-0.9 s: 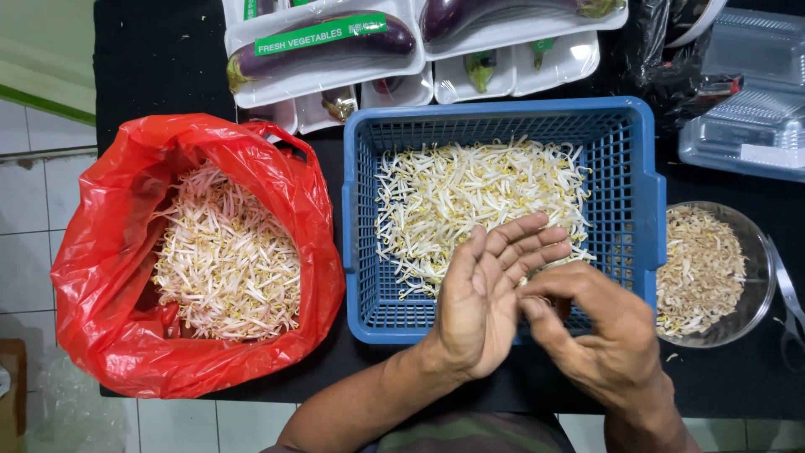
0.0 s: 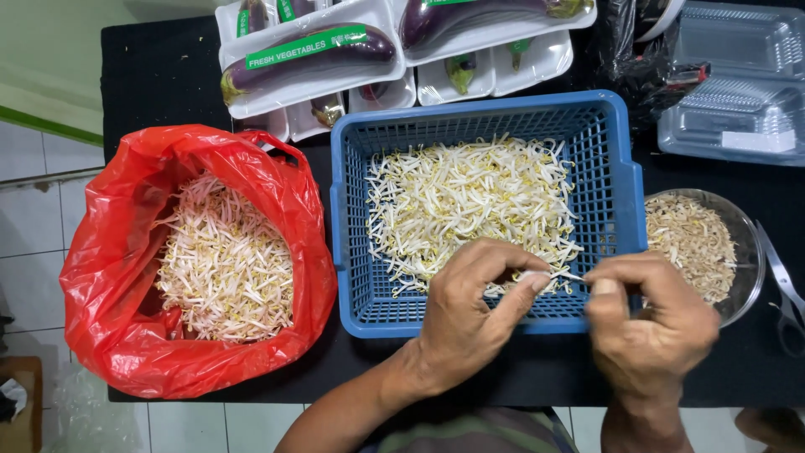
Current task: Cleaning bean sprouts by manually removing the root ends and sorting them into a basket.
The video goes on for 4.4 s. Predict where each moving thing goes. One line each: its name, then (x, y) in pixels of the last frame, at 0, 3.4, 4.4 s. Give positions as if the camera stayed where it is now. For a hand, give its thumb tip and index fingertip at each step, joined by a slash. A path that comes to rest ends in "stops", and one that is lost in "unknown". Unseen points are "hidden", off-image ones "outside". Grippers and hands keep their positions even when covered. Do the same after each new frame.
small handful of bean sprouts: hidden (222, 245) (380, 251)
left hand: (544, 274)/(540, 267) (189, 225)/(214, 222) (361, 212)/(405, 204)
right hand: (615, 276)/(600, 281) (682, 198)/(671, 169) (429, 248)/(426, 249)

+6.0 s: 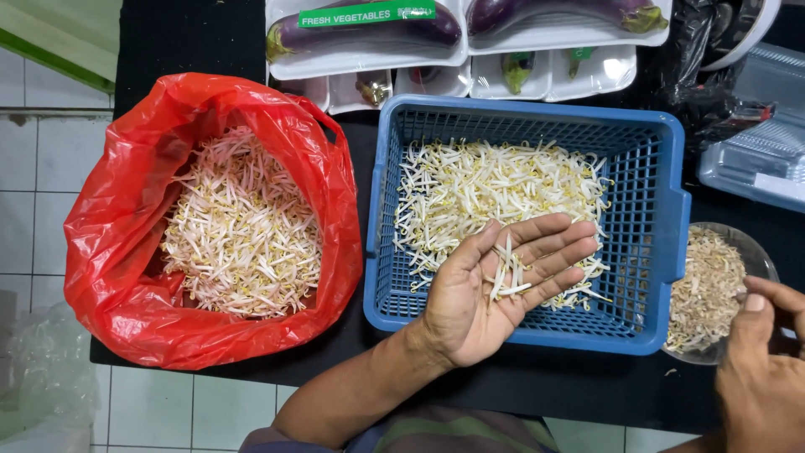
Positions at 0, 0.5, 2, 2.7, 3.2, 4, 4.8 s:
small handful of bean sprouts: (507, 271) (516, 273) (529, 279) (511, 270) (498, 263) (524, 262) hidden
left hand: (499, 221)/(568, 221) (512, 230)/(573, 227) (570, 284)/(577, 268) (547, 259)/(543, 267) (492, 220)/(534, 233) (524, 220)/(575, 213) (553, 251)/(551, 248)
right hand: (760, 299)/(752, 279) (540, 306)/(543, 288) (561, 282)/(549, 263) (558, 256)/(566, 253) (731, 291)/(717, 297) (540, 315)/(533, 294) (585, 278)/(597, 251)

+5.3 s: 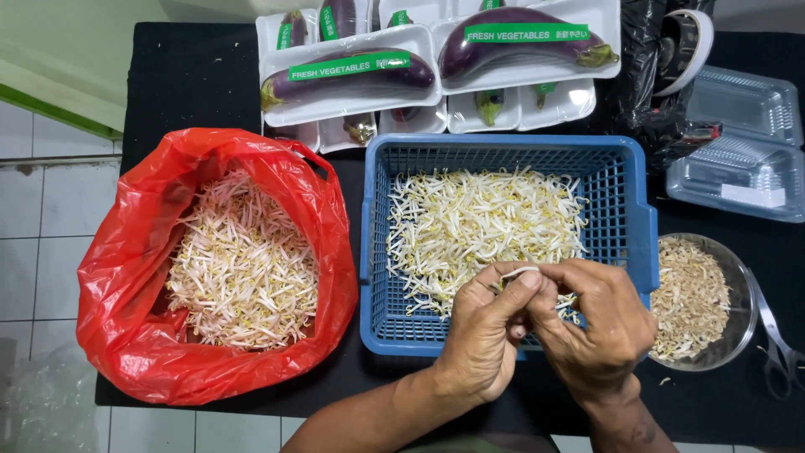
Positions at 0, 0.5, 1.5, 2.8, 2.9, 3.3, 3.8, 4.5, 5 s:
small handful of bean sprouts: hidden (502, 298) (509, 315) (519, 303) (527, 311) (528, 324) (522, 325) (505, 300) (514, 297)
left hand: (532, 276)/(531, 269) (474, 243)/(543, 251) (512, 272)/(548, 269) (488, 240)/(573, 248) (501, 244)/(586, 262) (515, 256)/(580, 286) (554, 294)/(557, 287) (487, 244)/(539, 264) (471, 234)/(562, 232)
right hand: (539, 272)/(548, 269) (715, 298)/(702, 308) (566, 293)/(572, 292) (701, 302)/(705, 299) (635, 308)/(641, 297) (553, 315)/(540, 283) (563, 299)/(572, 287) (705, 297)/(682, 313) (563, 306)/(570, 292)

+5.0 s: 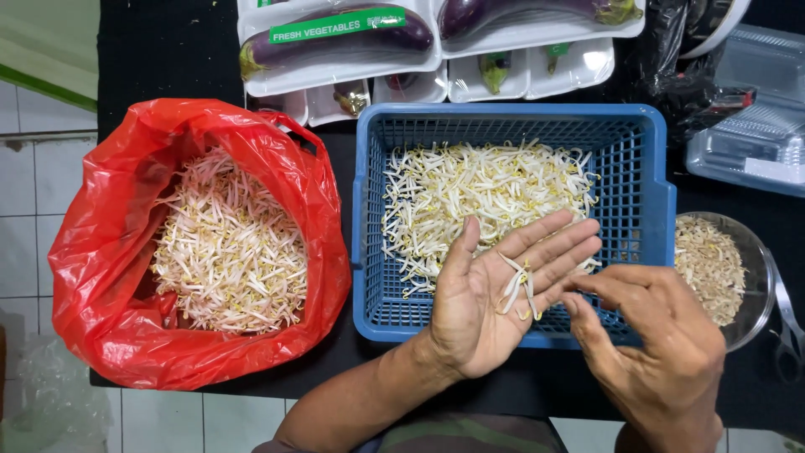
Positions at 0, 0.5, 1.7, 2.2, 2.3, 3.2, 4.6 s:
small handful of bean sprouts: (518, 284) (508, 281) (504, 286) (506, 285) (509, 282) (521, 309) hidden
left hand: (473, 217)/(573, 214) (474, 219)/(562, 212) (569, 280)/(567, 260) (481, 221)/(548, 238) (469, 213)/(560, 221) (480, 218)/(575, 220) (557, 268)/(560, 264)
right hand: (571, 295)/(579, 280) (525, 281)/(521, 258) (572, 267)/(581, 265) (746, 279)/(712, 300) (736, 288)/(753, 267) (516, 278)/(526, 273) (582, 271)/(581, 274)

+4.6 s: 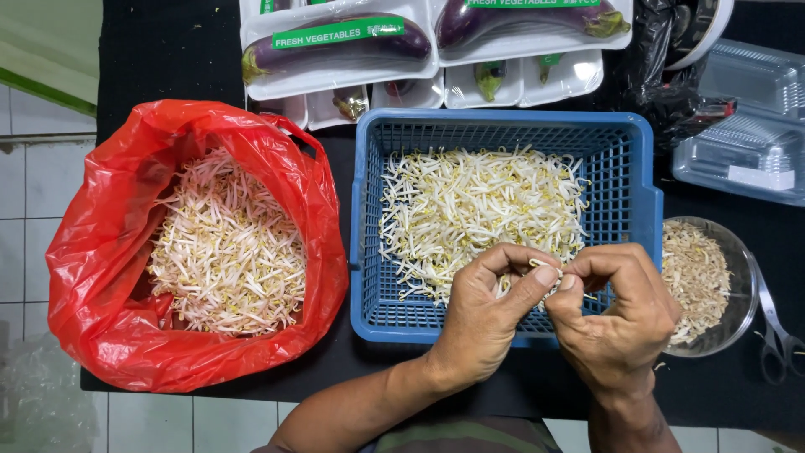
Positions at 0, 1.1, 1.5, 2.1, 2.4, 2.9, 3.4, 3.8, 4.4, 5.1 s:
small handful of bean sprouts: hidden (522, 280) (520, 270) (517, 256) hidden hidden hidden (525, 278) stops
left hand: (551, 271)/(554, 267) (477, 185)/(581, 197) (464, 166)/(573, 175) (511, 203)/(555, 213) (564, 238)/(562, 208) (563, 229)/(560, 209) (550, 221)/(552, 216) (546, 220)/(552, 228) (474, 188)/(581, 194) (493, 195)/(587, 201)
right hand: (576, 274)/(575, 277) (539, 289)/(544, 271) (520, 282)/(528, 266) (577, 245)/(570, 240) (587, 207)/(590, 210) (579, 196)/(586, 202) (568, 207)/(571, 218) (583, 217)/(578, 230) (701, 285)/(706, 279) (558, 303)/(561, 283)

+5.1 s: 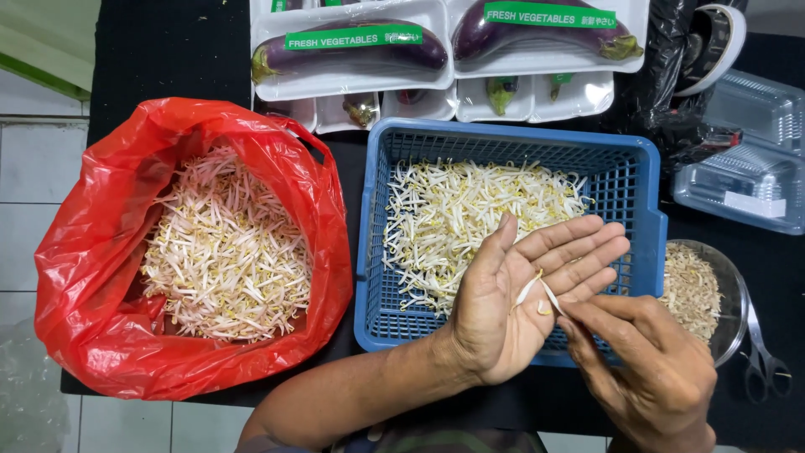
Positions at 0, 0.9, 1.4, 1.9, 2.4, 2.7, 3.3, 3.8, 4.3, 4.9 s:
small handful of bean sprouts: (537, 292) (564, 271) (573, 257) (578, 265) (577, 268) (564, 279) (536, 300) (583, 271) (574, 262) hidden
left hand: (510, 214)/(600, 223) (564, 247)/(596, 250) (571, 254)/(578, 261) (579, 273)/(589, 273) (580, 277)/(577, 283) (576, 274)/(577, 279) (500, 217)/(595, 226) (553, 251)/(592, 246) (595, 273)/(595, 266) (550, 286)/(598, 254)
right hand: (567, 322)/(571, 303) (535, 325)/(546, 303) (683, 327)/(698, 315) (598, 271)/(605, 271) (600, 271)/(603, 279) (593, 267)/(600, 271) (638, 324)/(645, 309) (601, 284)/(604, 278) (601, 268)/(607, 271) (744, 321)/(728, 304)

